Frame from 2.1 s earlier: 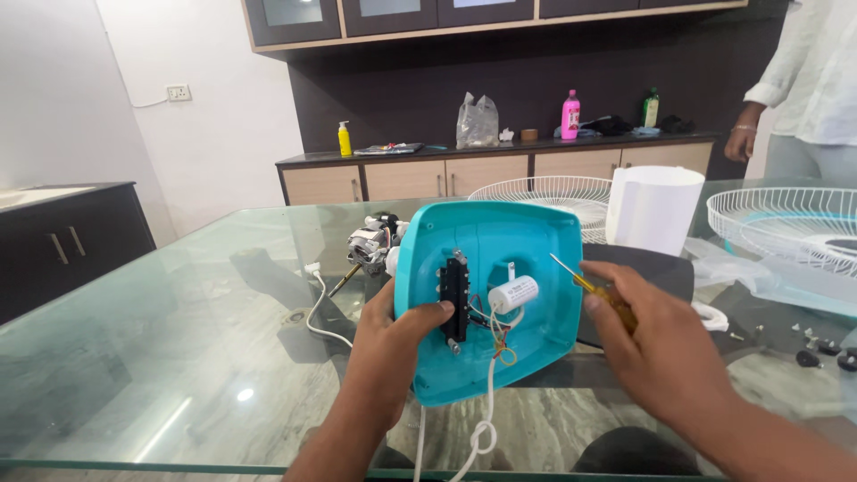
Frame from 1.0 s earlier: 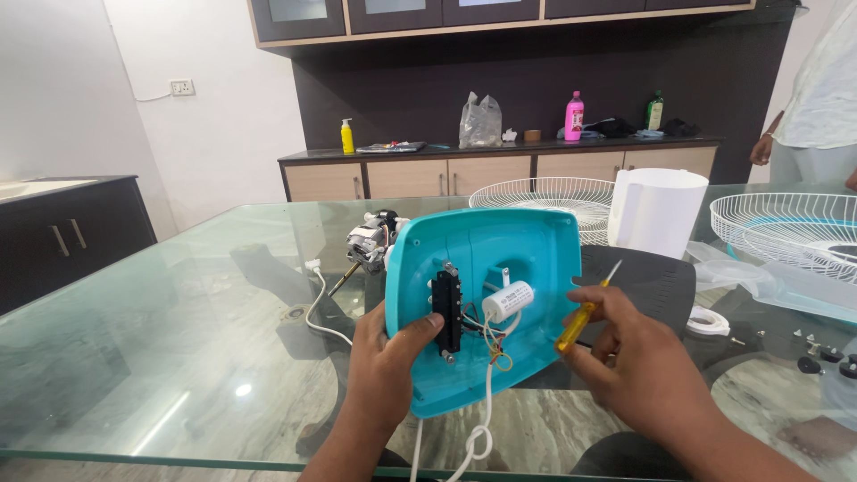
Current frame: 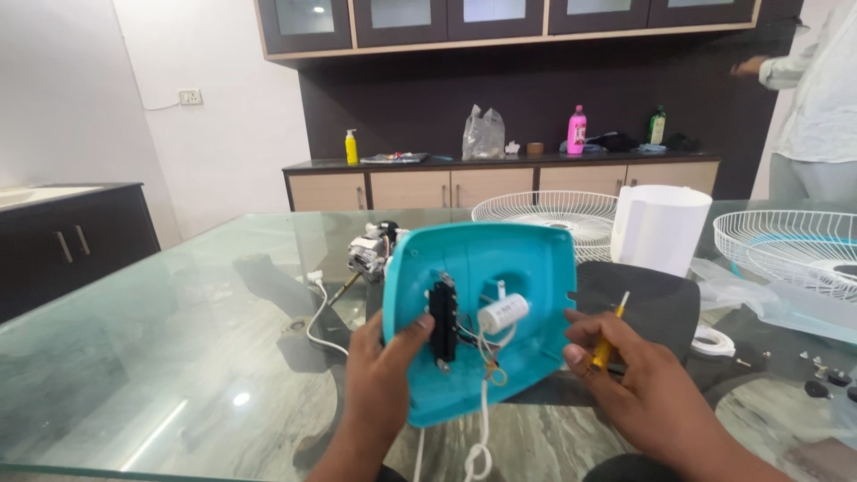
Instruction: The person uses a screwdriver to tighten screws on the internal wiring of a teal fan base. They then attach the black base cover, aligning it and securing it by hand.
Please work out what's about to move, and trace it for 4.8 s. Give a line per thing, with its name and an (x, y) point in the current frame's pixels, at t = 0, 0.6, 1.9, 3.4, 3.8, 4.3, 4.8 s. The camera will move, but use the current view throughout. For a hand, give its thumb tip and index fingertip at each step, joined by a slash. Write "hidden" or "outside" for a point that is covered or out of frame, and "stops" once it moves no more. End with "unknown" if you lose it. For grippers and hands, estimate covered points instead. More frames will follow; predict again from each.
teal fan base: (479, 320) (463, 298) (450, 305) (461, 280) (460, 279) (461, 277) (444, 267)
yellow-handled screwdriver: (609, 335) (624, 333) hidden (764, 396) stops
white power cord: (478, 458) (478, 458) (478, 458) (507, 378) (565, 338) (566, 320) (553, 299)
left hand: (424, 319)/(435, 322) (394, 277)/(413, 286) (377, 304)/(389, 329) (386, 305)/(406, 330) (376, 298)/(418, 325) (368, 292)/(422, 323) (341, 291)/(405, 312)
right hand: (568, 351)/(573, 342) (565, 342)/(597, 320) (736, 390)/(739, 358) (504, 385)/(500, 357) (566, 333)/(572, 307) (561, 319)/(558, 313) (554, 295)/(556, 295)

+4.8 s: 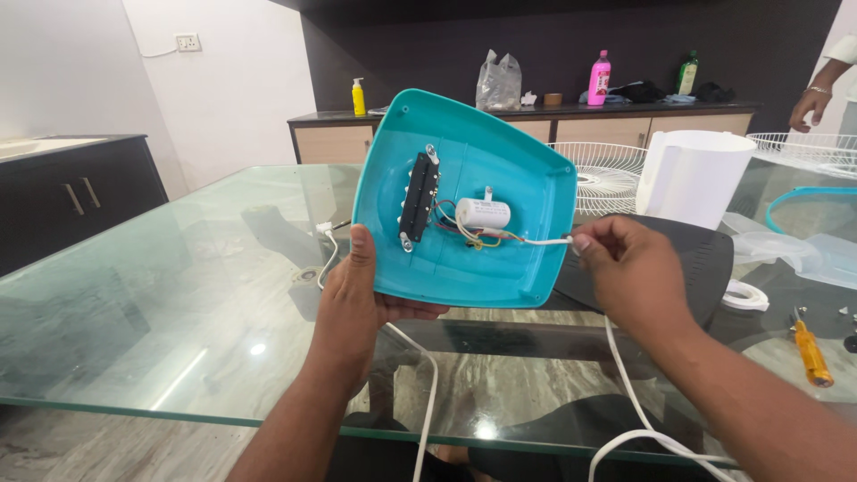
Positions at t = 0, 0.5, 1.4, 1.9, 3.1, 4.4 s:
white power cord: (581, 244) (572, 246) (567, 258) (567, 247) (585, 441) (585, 441)
left hand: (352, 229)/(421, 256) (349, 226)/(421, 256) (330, 224)/(405, 247) (333, 226)/(406, 246) (362, 233)/(425, 266) (448, 254)/(450, 249)
right hand: (580, 242)/(581, 243) (568, 242)/(555, 238) (554, 264)/(549, 254) (563, 248)/(551, 235) (519, 273)/(515, 257) (454, 263)/(464, 248)

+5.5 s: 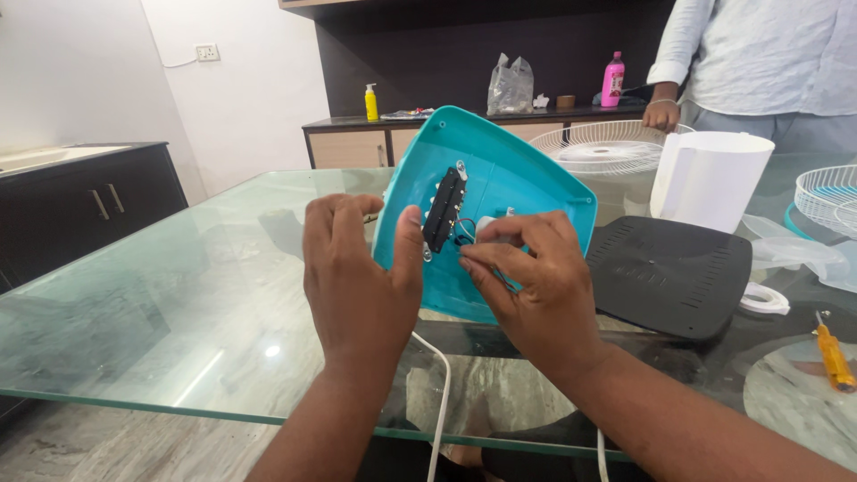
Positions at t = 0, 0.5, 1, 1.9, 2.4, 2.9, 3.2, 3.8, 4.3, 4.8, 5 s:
teal fan base: (482, 220) (491, 217) (487, 215) (467, 163) (466, 163) (470, 169) (477, 182) (475, 241) (452, 256) (468, 251) (467, 251)
left hand: (411, 209)/(376, 204) (401, 208)/(402, 223) (385, 198)/(396, 229) (327, 141)/(372, 209) (324, 142)/(374, 208) (327, 147)/(378, 206) (342, 156)/(377, 211) (380, 185)/(380, 221) (400, 235)/(343, 195) (457, 288)/(450, 261) (443, 282)/(443, 280)
right hand: (468, 268)/(468, 253) (472, 259)/(481, 252) (458, 250)/(464, 244) (434, 201)/(445, 201) (430, 200)/(440, 200) (433, 210)/(442, 206) (443, 204)/(452, 197) (465, 223)/(466, 224) (463, 240)/(484, 250) (445, 234)/(466, 284) (453, 231)/(473, 280)

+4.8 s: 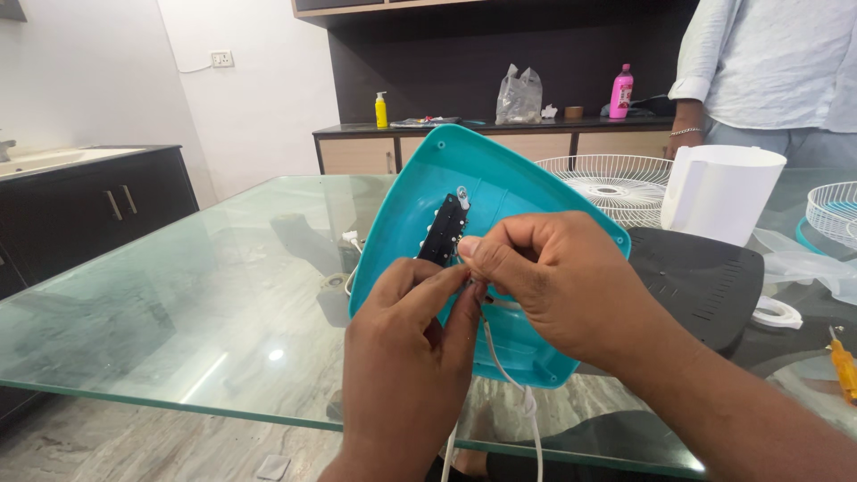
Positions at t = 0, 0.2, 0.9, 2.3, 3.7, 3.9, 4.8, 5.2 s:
teal fan base: (485, 260) (484, 260) (480, 259) (476, 260) (475, 260) (468, 263) (464, 264) (461, 266)
left hand: (475, 295)/(468, 269) (460, 289)/(459, 288) (454, 278)/(463, 307) (454, 273)/(461, 312) (446, 267)/(456, 303) (432, 272)/(445, 307) (401, 295)/(430, 307) (407, 294)/(415, 290)
right hand: (463, 243)/(483, 292) (471, 240)/(488, 288) (518, 195)/(555, 126) (506, 231)/(547, 167) (501, 263)/(521, 207) (456, 306)/(451, 274) (429, 302)/(429, 277) (431, 300)/(428, 279)

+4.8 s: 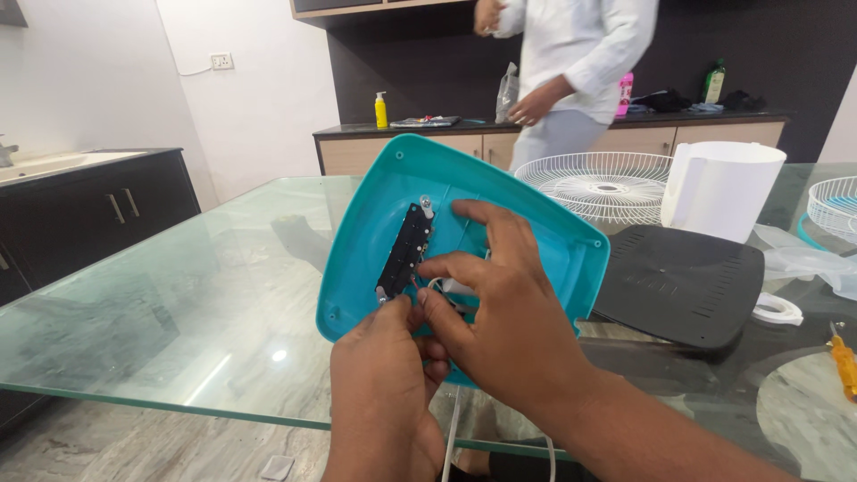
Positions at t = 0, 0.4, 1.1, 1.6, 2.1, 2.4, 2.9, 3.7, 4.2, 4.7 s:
teal fan base: (461, 264) (458, 266) (458, 266) (458, 267) (457, 267) (453, 266) (455, 261) (466, 254) (477, 256) (478, 256)
left hand: (399, 295)/(427, 307) (404, 294)/(412, 290) (404, 291)/(382, 292) (402, 290)/(383, 296) (402, 295)/(374, 302) (388, 295)/(372, 292) (401, 299)/(367, 281) (398, 280)/(384, 236) (406, 284)/(402, 257) (408, 286)/(401, 257)
right hand: (426, 302)/(425, 277) (427, 300)/(424, 279) (426, 303)/(427, 285) (430, 305)/(428, 284) (426, 302)/(422, 275) (424, 305)/(411, 274) (416, 297)/(415, 271) (425, 284)/(424, 263) (431, 285)/(433, 265) (433, 281)/(438, 268)

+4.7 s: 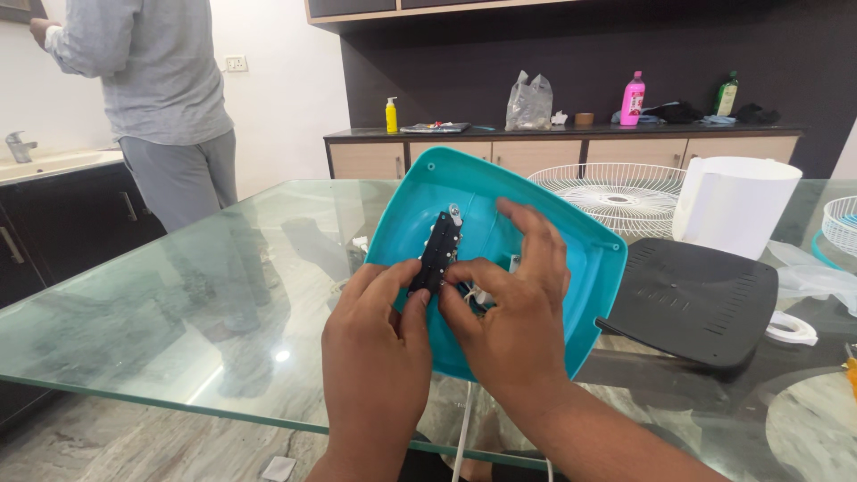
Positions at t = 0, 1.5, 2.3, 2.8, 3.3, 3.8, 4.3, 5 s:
teal fan base: (491, 268) (481, 271) (479, 271) stops
left hand: (420, 296)/(414, 267) (434, 286)/(440, 304) (431, 291)/(444, 304) (430, 285)/(454, 313) stops
right hand: (446, 291)/(450, 278) (447, 294)/(447, 271) (448, 288)/(448, 271) (446, 281)/(444, 274) (446, 285)/(447, 280) (442, 289)/(442, 284) (454, 293)/(442, 287) (450, 299)/(435, 286)

